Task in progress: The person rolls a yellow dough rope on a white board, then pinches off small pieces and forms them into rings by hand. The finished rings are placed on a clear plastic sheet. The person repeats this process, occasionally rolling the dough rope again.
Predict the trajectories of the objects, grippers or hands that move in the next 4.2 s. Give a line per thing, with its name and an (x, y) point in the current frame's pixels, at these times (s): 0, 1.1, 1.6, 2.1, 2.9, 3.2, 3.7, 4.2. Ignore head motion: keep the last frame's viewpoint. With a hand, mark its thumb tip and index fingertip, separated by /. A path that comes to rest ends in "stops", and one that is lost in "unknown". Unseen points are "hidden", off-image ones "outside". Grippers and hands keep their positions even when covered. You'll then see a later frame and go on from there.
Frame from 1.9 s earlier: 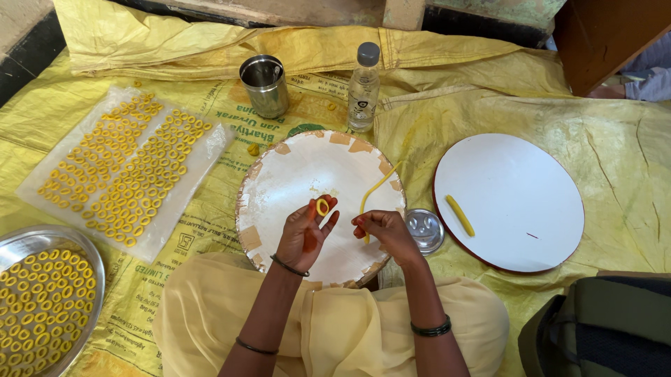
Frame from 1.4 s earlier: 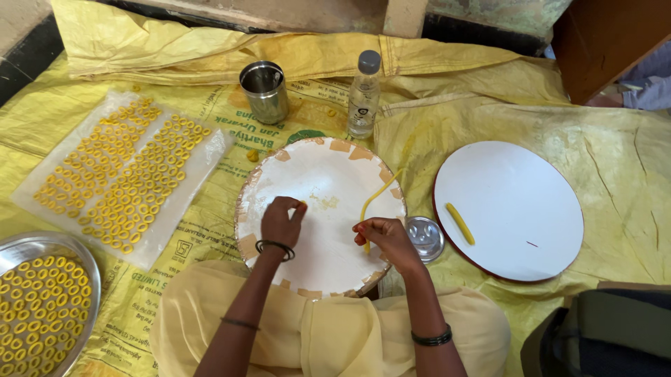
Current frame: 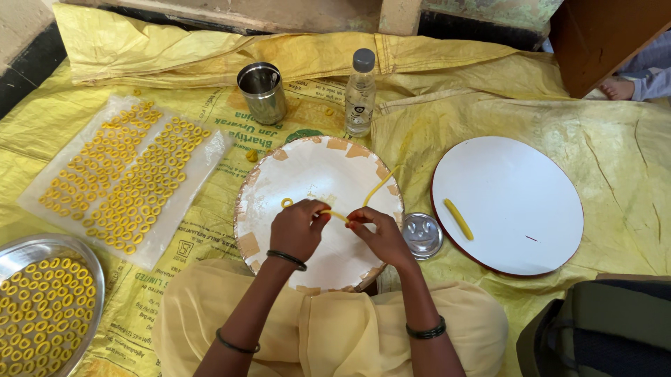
thin yellow dough rope: (368, 199) (368, 213) (366, 221) (379, 222) (382, 219) (380, 221) (381, 220) (383, 209)
yellow dough ring: hidden hidden hidden hidden hidden hidden (340, 239) (316, 230)
left hand: (327, 217)/(326, 211) (326, 244)/(330, 238) (333, 244)/(341, 249) (326, 230)/(335, 240) (337, 229)/(343, 221) (343, 241)/(347, 229) (340, 247)/(340, 244) (310, 231)/(317, 229)
right hand: (351, 225)/(349, 220) (342, 245)/(340, 236) (359, 228)/(359, 220) (352, 239)/(350, 233) (348, 246)/(345, 245) (351, 246)/(346, 251) (348, 250)/(345, 254) (362, 231)/(356, 235)

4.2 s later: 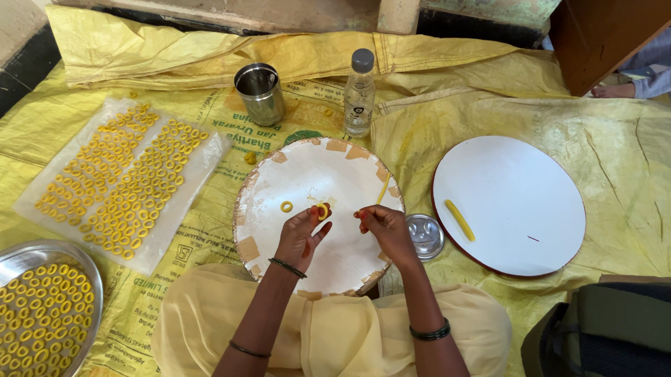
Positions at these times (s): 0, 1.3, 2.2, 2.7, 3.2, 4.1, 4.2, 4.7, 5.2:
thin yellow dough rope: (382, 195) (385, 197) (378, 202) (350, 215) (350, 214) (360, 220) (360, 221) (366, 230) (365, 232)
yellow dough ring: (322, 212) (269, 191) (274, 202) stops
yellow dough ring: hidden hidden hidden hidden hidden (346, 222) (345, 222) (327, 212) (324, 212)
left hand: (315, 213)/(322, 212) (270, 192)/(267, 193) (345, 223)/(343, 221) (317, 224)/(323, 222) (325, 218)/(338, 210) (343, 232)/(342, 226) (343, 233)/(340, 227) (318, 215)/(325, 212) (320, 220)/(326, 210)
right hand: (363, 214)/(357, 218) (359, 217)/(354, 221) (348, 234)/(354, 213) (354, 220)/(350, 213) (352, 222)/(347, 215) (349, 234)/(347, 240) (349, 233)/(346, 239) (363, 218)/(357, 222) (361, 220)/(354, 222)

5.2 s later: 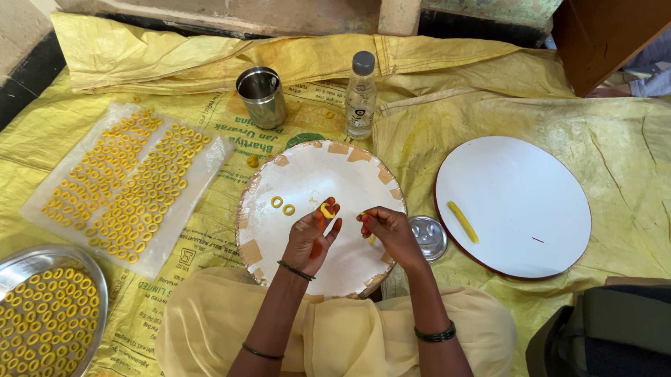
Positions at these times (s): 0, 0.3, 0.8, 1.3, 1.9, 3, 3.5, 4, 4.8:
thin yellow dough rope: (369, 230) (369, 230) (370, 231) (370, 231) (374, 238) (336, 271) (289, 311) (289, 289) (286, 282)
yellow dough ring: (327, 210) (324, 214) (324, 211) (324, 208) (275, 189) stops
left hand: (323, 218)/(329, 208) (321, 221)/(325, 214) (311, 209)/(325, 208) (307, 205)/(323, 209) (272, 185)/(279, 187) (263, 321)/(263, 294) (279, 318)/(282, 312) (266, 306)/(268, 298) (274, 272)/(288, 259)
right hand: (365, 218)/(358, 220) (364, 217)/(357, 220) (363, 217)/(357, 220) (363, 217)/(357, 221) (367, 225)/(362, 229) (339, 277)/(336, 253) (293, 324)/(291, 292) (294, 300)/(295, 288) (285, 298)/(291, 303)

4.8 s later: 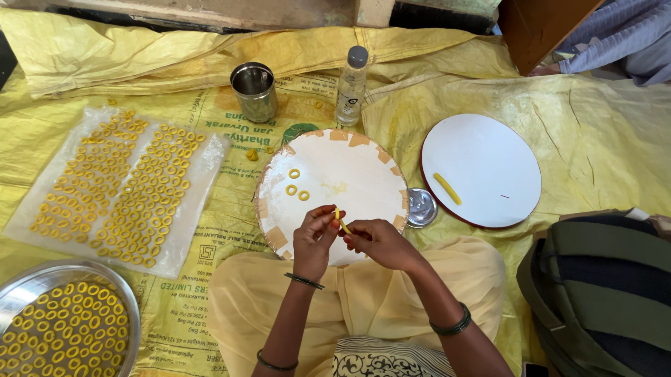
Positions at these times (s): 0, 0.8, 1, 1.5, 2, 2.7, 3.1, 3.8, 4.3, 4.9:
thin yellow dough rope: (345, 227) (345, 227) (369, 241) (372, 240) (372, 239) (372, 239) (380, 229) (381, 202) (393, 193) (396, 188)
yellow dough ring: hidden (339, 224) (334, 218) (332, 215) (328, 209) (325, 212) (324, 206) (314, 189) (297, 156) (307, 161)
left hand: (337, 220)/(342, 212) (338, 230)/(336, 227) (336, 226)/(335, 221) (324, 216)/(329, 219) (325, 216)/(327, 217) (316, 207)/(324, 213) (312, 203)/(324, 204) (308, 184)/(313, 183) (305, 154)/(299, 154) (341, 168)/(341, 160)
right hand: (347, 238)/(348, 243) (347, 233)/(348, 237) (358, 221)/(354, 226) (362, 220)/(356, 230) (362, 220)/(357, 228) (363, 221)/(358, 228) (370, 209)/(366, 219) (372, 185)/(369, 192) (390, 171)/(384, 178) (389, 173)/(378, 173)

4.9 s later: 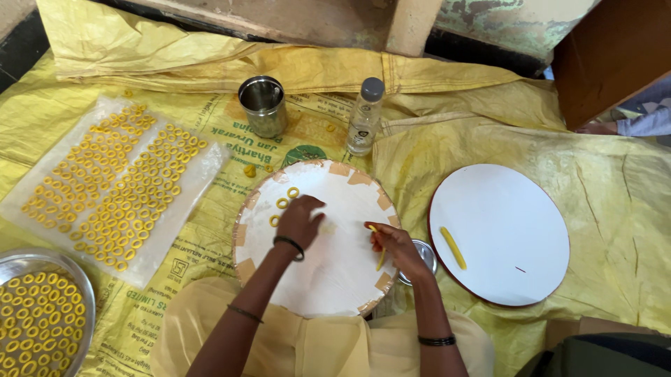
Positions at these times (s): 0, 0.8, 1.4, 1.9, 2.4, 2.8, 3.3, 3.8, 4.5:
thin yellow dough rope: (382, 251) (369, 237) (375, 232) (380, 241) (384, 241) (390, 234) stops
yellow dough ring: hidden hidden hidden (380, 237) (384, 238) (379, 232) (368, 218) (369, 215) (366, 212)
left hand: (321, 216)/(323, 207) (359, 240)/(356, 238) (367, 229)/(374, 228) (374, 245)/(379, 242) (374, 242)/(372, 241) (376, 238)/(371, 235) (360, 221)/(364, 218) (362, 224)/(361, 222) (353, 213)/(362, 214)
right hand: (376, 233)/(366, 228) (376, 246)/(372, 243) (376, 244)/(371, 240) (379, 250)/(374, 249) (382, 247)/(375, 246) (391, 238)/(383, 235) stops

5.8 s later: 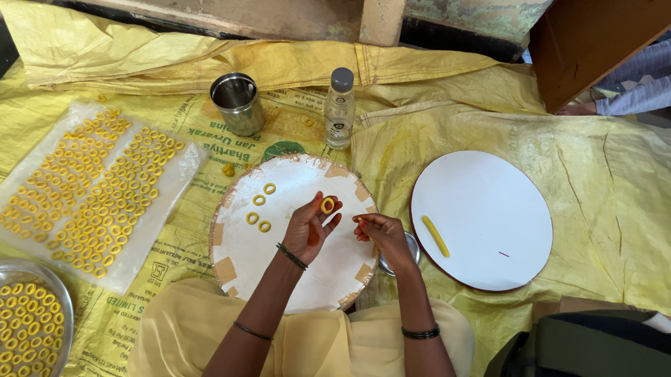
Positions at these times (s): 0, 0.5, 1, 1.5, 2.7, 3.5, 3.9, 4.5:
thin yellow dough rope: (361, 220) (362, 218) (362, 213) (354, 214) (345, 212) (348, 211) (349, 210) hidden
yellow dough ring: (328, 204) (305, 193) (308, 193) stops
left hand: (316, 196)/(325, 203) (305, 195)/(303, 195) (331, 204)/(333, 196) (343, 214)/(345, 211) (339, 214)/(343, 210) (343, 217)/(348, 211) (347, 220)/(349, 209) (328, 206)/(330, 206)
right hand: (362, 223)/(355, 221) (363, 221)/(356, 219) (365, 218)/(360, 204) (360, 222)/(358, 214) (348, 225)/(348, 216) (350, 218)/(349, 217) (353, 217)/(349, 217) (362, 211)/(358, 215)

